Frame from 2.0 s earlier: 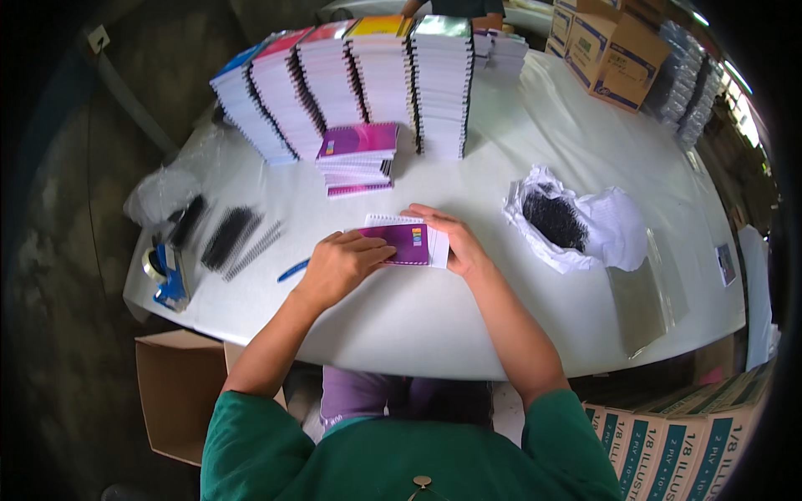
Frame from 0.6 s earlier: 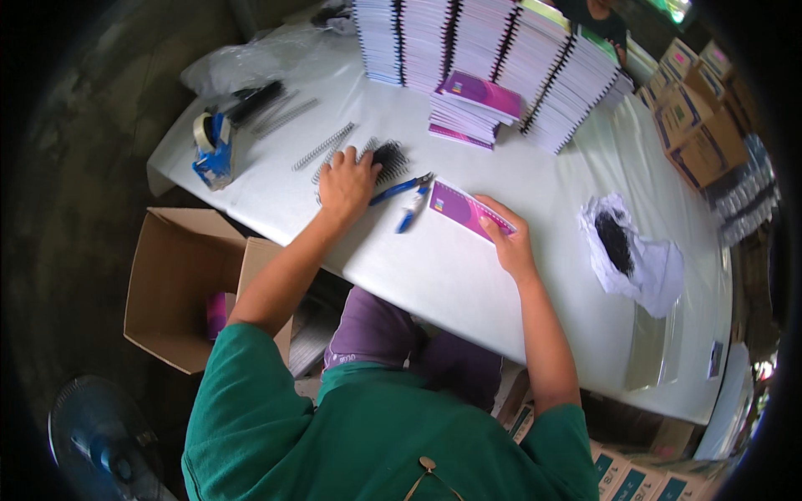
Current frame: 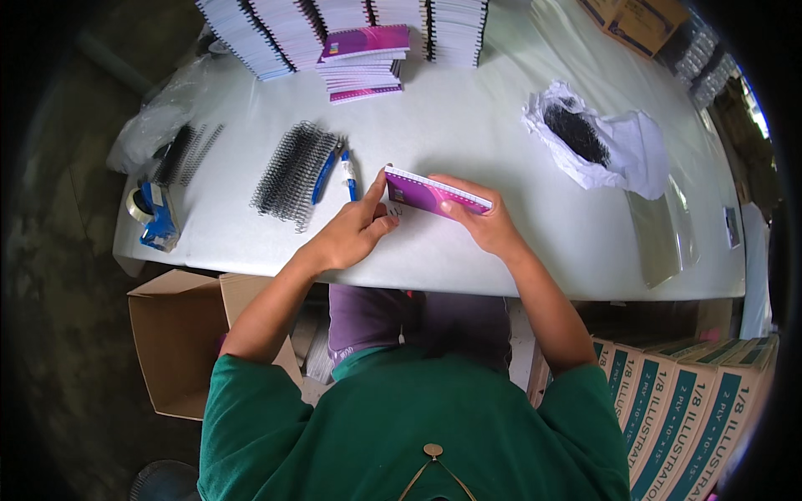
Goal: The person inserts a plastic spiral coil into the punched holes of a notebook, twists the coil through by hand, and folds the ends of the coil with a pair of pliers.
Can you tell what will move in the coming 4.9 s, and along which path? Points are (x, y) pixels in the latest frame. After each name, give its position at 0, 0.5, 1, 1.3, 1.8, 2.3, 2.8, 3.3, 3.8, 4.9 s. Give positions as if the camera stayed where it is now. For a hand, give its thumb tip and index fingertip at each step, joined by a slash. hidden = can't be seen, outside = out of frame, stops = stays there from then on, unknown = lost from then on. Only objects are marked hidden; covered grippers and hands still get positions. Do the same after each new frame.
purple notebook: (434, 195) (441, 211) (442, 221) (435, 233) (406, 270) (408, 276) (416, 272) (409, 249) (429, 261) (436, 259)
black spiral coil: (391, 213) (390, 193) (378, 192) (387, 204) (356, 237) (359, 249) (356, 242) (393, 235) (392, 236) hidden
left hand: (394, 210)/(394, 179) (391, 180)/(384, 207) (401, 209)/(397, 192) (385, 214)/(390, 198) (396, 280)/(336, 202) (410, 308)/(378, 257) (422, 300)/(404, 241) (434, 340)/(435, 281) (441, 265)/(444, 248) (455, 237)/(460, 223)
right hand: (444, 202)/(433, 179) (456, 221)/(447, 199) (456, 232)/(448, 209) (447, 244)/(437, 221) (420, 277)/(405, 253) (420, 276)/(402, 260) (408, 278)/(419, 222) (411, 267)/(438, 198) (409, 258)/(435, 192) (432, 243)/(442, 177)

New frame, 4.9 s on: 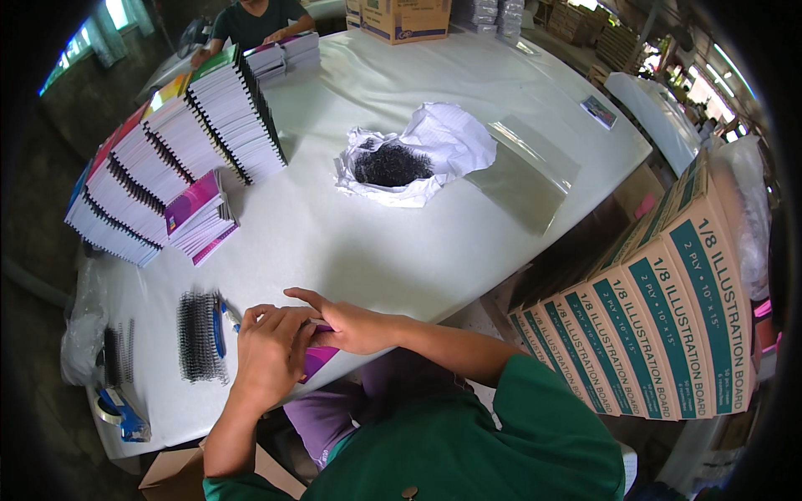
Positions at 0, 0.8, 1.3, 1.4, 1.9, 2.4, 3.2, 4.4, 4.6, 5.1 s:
purple notebook: (317, 354) (292, 333) (291, 334) (292, 334) (294, 324) (304, 322) (298, 278) stops
purple notebook: (192, 202) (192, 202) (192, 202) (192, 202) (192, 202) (192, 202) (192, 202) (313, 319) (316, 314) (315, 306)
black spiral coil: hidden (279, 302) (275, 287) (278, 286) (281, 277) (283, 278) (304, 298) (295, 296) stops
black spiral coil: hidden hidden hidden hidden hidden hidden hidden hidden (159, 317) (254, 332)
left hand: (315, 332)/(311, 320) (288, 309)/(282, 296) (275, 295)/(290, 291) (279, 296)/(289, 283) (275, 285)/(285, 283) (280, 283)/(287, 275) (216, 292)/(193, 275) (183, 322)/(176, 326) (157, 323)/(154, 323) (246, 331)/(251, 336)
right hand: (313, 341)/(287, 289) (290, 314)/(270, 278) (288, 286)/(282, 267) (288, 287)/(284, 265) (292, 284)/(293, 270) (308, 272)/(306, 269) (353, 264)/(336, 266) (319, 326)/(300, 308) (321, 324)/(303, 310) (317, 316)/(301, 302)

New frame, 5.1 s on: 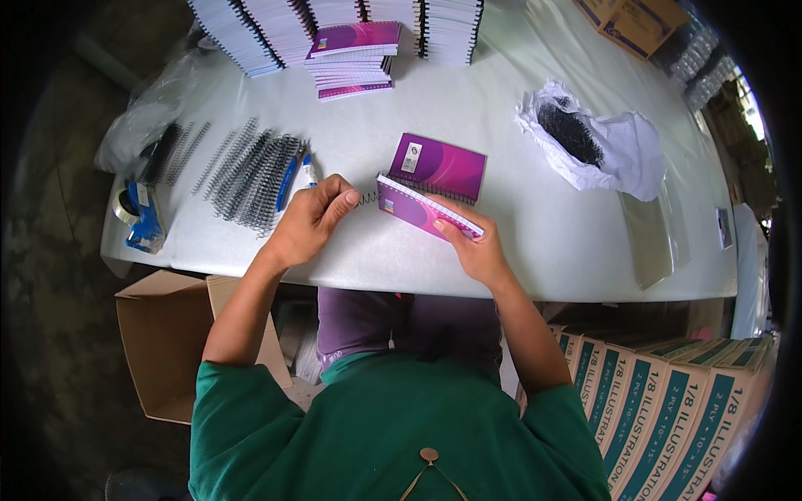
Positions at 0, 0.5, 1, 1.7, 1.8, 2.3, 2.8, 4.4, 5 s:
purple notebook: (426, 209) (421, 214) (419, 231) (404, 272) (407, 285) (392, 275) (408, 266) (406, 229) (411, 218)
black spiral coil: (360, 199) (321, 210) (368, 199) (330, 222) (315, 246) (354, 245) (341, 224) (358, 213) (380, 200)
left hand: (355, 193)/(351, 201) (353, 166)/(340, 201) (384, 216)/(379, 146) (383, 309)/(372, 255) (401, 342)/(397, 289) (411, 361)/(411, 304) (425, 311)/(411, 239) (436, 196)/(426, 184) (441, 187)/(428, 185)
right hand: (437, 223)/(429, 198) (435, 228)/(425, 202) (430, 243)/(421, 218) (410, 280)/(394, 254) (410, 283)/(394, 258) (396, 285)/(396, 236) (390, 273)/(408, 211) (394, 236)/(389, 225) (403, 223)/(398, 220)

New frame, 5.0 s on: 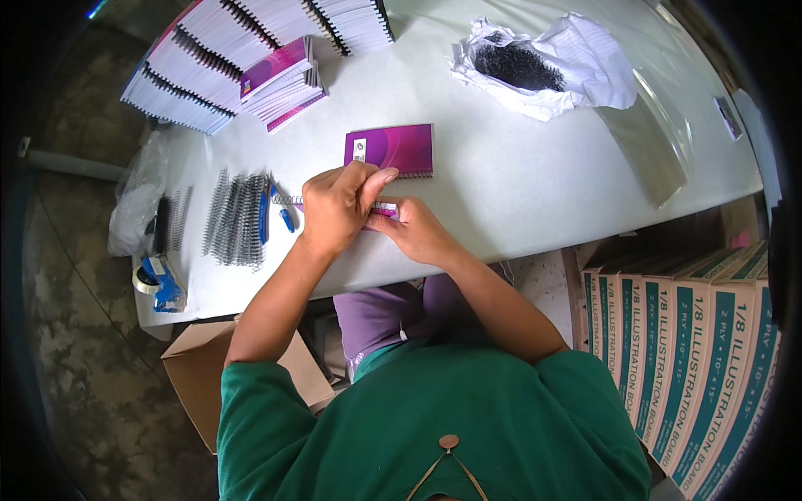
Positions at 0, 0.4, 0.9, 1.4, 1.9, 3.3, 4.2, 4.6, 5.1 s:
purple notebook: (380, 210) (332, 212) (374, 215) (371, 213) (382, 222) (371, 138) stops
purple notebook: (274, 66) (274, 66) (274, 66) (274, 66) (274, 66) (274, 66) (274, 66) (274, 66) (298, 76)
black spiral coil: (345, 204) (332, 200) (353, 208) (354, 208) (338, 216) (372, 113) stops
left hand: (385, 173)/(372, 176) (406, 248)/(382, 191) (380, 217)/(378, 205) (385, 222)/(385, 205) (379, 235)/(386, 210) unknown

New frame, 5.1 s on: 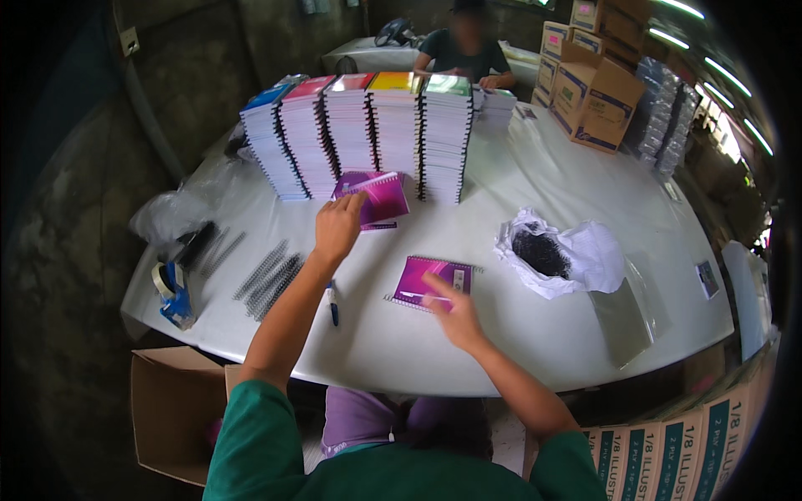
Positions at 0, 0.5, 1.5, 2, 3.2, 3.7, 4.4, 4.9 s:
purple notebook: (378, 198) (381, 225) (422, 337) (428, 329) (414, 365) (407, 377) (404, 381) (409, 358)
black spiral coil: hidden hidden (279, 249) (373, 317) (358, 324) (354, 345) (340, 340) (376, 340)
left hand: (357, 210)/(361, 198) (356, 238)/(358, 227) (291, 256)/(287, 256) (369, 310)/(369, 324) (392, 386)/(377, 332) (394, 427)/(391, 374) (415, 407)/(404, 354) (408, 371)/(416, 357)
right hand: (427, 296)/(426, 276) (439, 269)/(449, 246) (437, 342)/(430, 328) (439, 338)/(434, 321) (426, 371)/(414, 351) (411, 378)/(400, 359) (393, 376)/(401, 333) (394, 368)/(414, 322)

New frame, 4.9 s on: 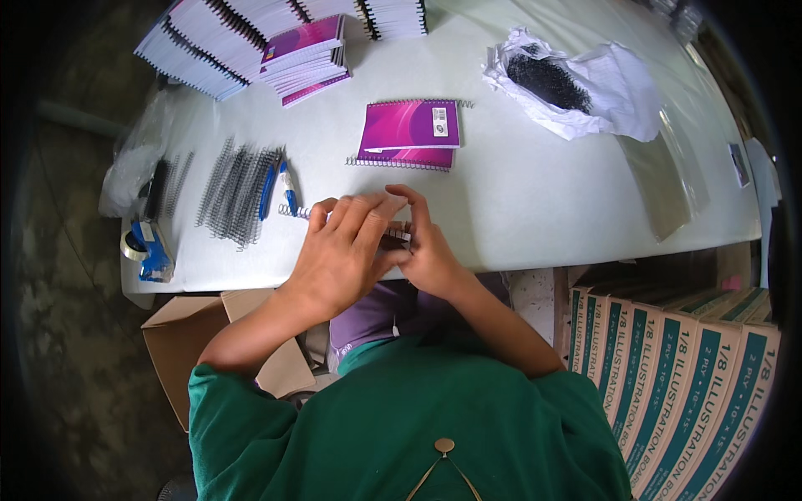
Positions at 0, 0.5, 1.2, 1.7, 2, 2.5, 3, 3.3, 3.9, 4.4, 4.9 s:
purple notebook: (391, 235) (394, 243) (415, 132) (432, 133) stops
purple notebook: (302, 40) (302, 40) (302, 40) (302, 40) (304, 32) (419, 176) (395, 200) (397, 196) (408, 193) (407, 196) (401, 225)
black spiral coil: (338, 223) (330, 230) (407, 160) (428, 157) stops
black spiral coil: hidden hidden hidden hidden hidden hidden hidden (341, 212) (347, 186) (331, 176) (316, 199)
left hand: (392, 253)/(396, 234) (394, 260)/(394, 234) (385, 171)/(362, 131) (401, 171)/(385, 141) (306, 55)/(299, 33) (282, 159)/(259, 143) (222, 151)/(221, 146) (341, 207)/(335, 165) (341, 175)/(339, 208) (353, 167)/(341, 186) (391, 283)/(367, 217)
right hand: (378, 249)/(392, 186) (383, 243)/(388, 190) (443, 178)/(453, 147) (456, 170)/(477, 135) (474, 150)/(502, 116) (441, 185)/(422, 162) (406, 212)/(388, 195) (408, 213)/(388, 187) (422, 204)/(410, 180) (426, 205)/(410, 184) (414, 233)/(398, 208)

